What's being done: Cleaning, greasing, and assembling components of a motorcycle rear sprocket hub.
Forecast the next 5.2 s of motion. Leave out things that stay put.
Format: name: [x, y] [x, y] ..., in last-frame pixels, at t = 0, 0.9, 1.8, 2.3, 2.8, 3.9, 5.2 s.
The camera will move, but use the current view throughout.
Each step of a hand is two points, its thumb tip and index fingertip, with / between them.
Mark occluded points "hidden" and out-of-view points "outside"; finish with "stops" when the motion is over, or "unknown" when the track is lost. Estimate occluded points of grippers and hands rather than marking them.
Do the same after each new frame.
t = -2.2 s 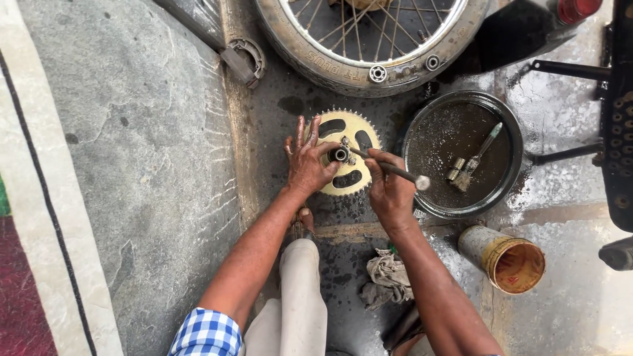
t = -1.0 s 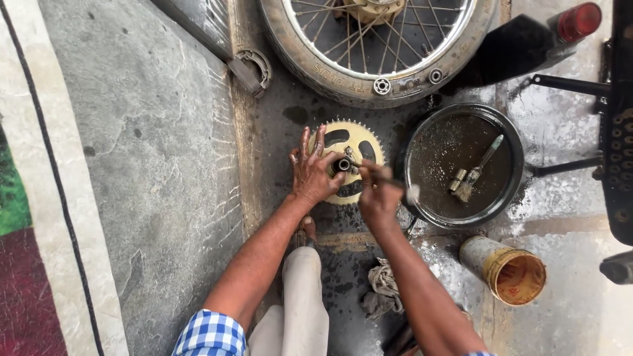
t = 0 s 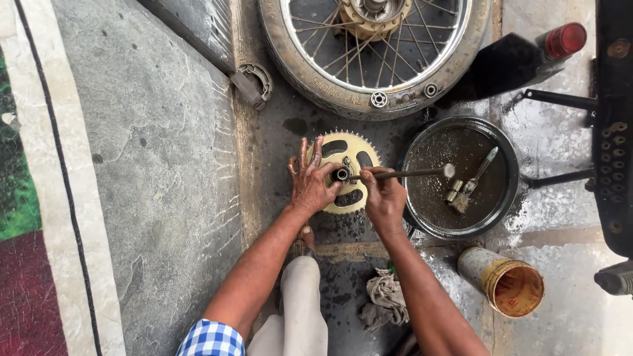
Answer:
long steel chisel punch: [400, 174] [385, 166] [374, 162] [400, 157] [390, 153] [401, 169] [342, 173]
left hand: [339, 186]/[340, 172] [343, 180]/[309, 138] [347, 179]/[312, 138] [347, 177]/[308, 137] [334, 168]/[309, 134] [339, 165]/[303, 136] [350, 176]/[349, 159]
right hand: [365, 172]/[365, 170] [361, 160]/[366, 154] [348, 162]/[349, 159] [360, 155]/[360, 151] [359, 156]/[364, 152] [396, 164]/[395, 155] [421, 204]/[426, 197]

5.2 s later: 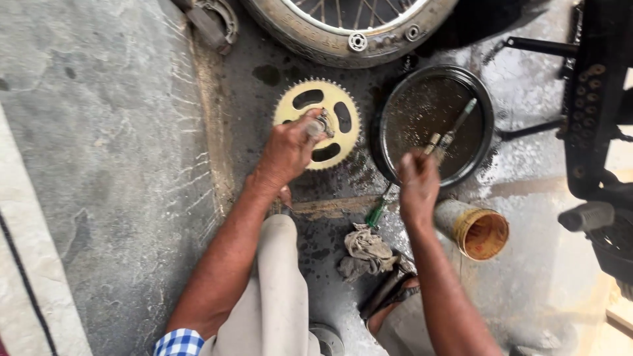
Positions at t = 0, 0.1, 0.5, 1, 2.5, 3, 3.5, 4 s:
long steel chisel punch: [315, 128] [308, 124] [288, 117] [303, 114] hidden [296, 110] [316, 107] [323, 104]
heavy steel hammer: [387, 288] [387, 288] [390, 288] [393, 283] [336, 209] [370, 202] [475, 177] [547, 198]
left hand: [324, 130]/[323, 112] [321, 130]/[320, 112] [308, 124]/[306, 121] [316, 127]/[314, 117] [302, 121]/[320, 97] [307, 125]/[310, 119] [326, 114]/[321, 95] [327, 115]/[326, 90]
right hand: [399, 158]/[404, 151] [384, 206]/[395, 200] [391, 267]/[422, 268] [388, 268]/[392, 272] [349, 152]/[354, 137] [356, 140]/[363, 139] [426, 160]/[437, 139] [415, 153]/[427, 124]

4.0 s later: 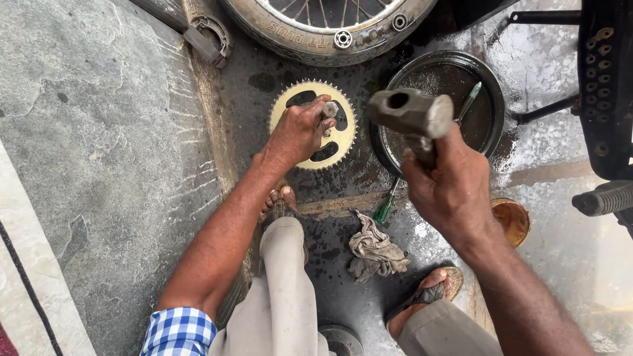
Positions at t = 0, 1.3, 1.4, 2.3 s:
long steel chisel punch: [328, 113] [324, 127] [318, 131] [303, 145]
heavy steel hammer: [420, 138] [374, 120] [378, 125] [351, 143]
left hand: [333, 123]/[330, 100] [335, 136]/[331, 130] [331, 141]/[328, 131] [319, 145]/[319, 144]
right hand: [415, 151]/[425, 122] [386, 143]/[393, 130] [387, 148]/[394, 133] [360, 154]/[369, 148]

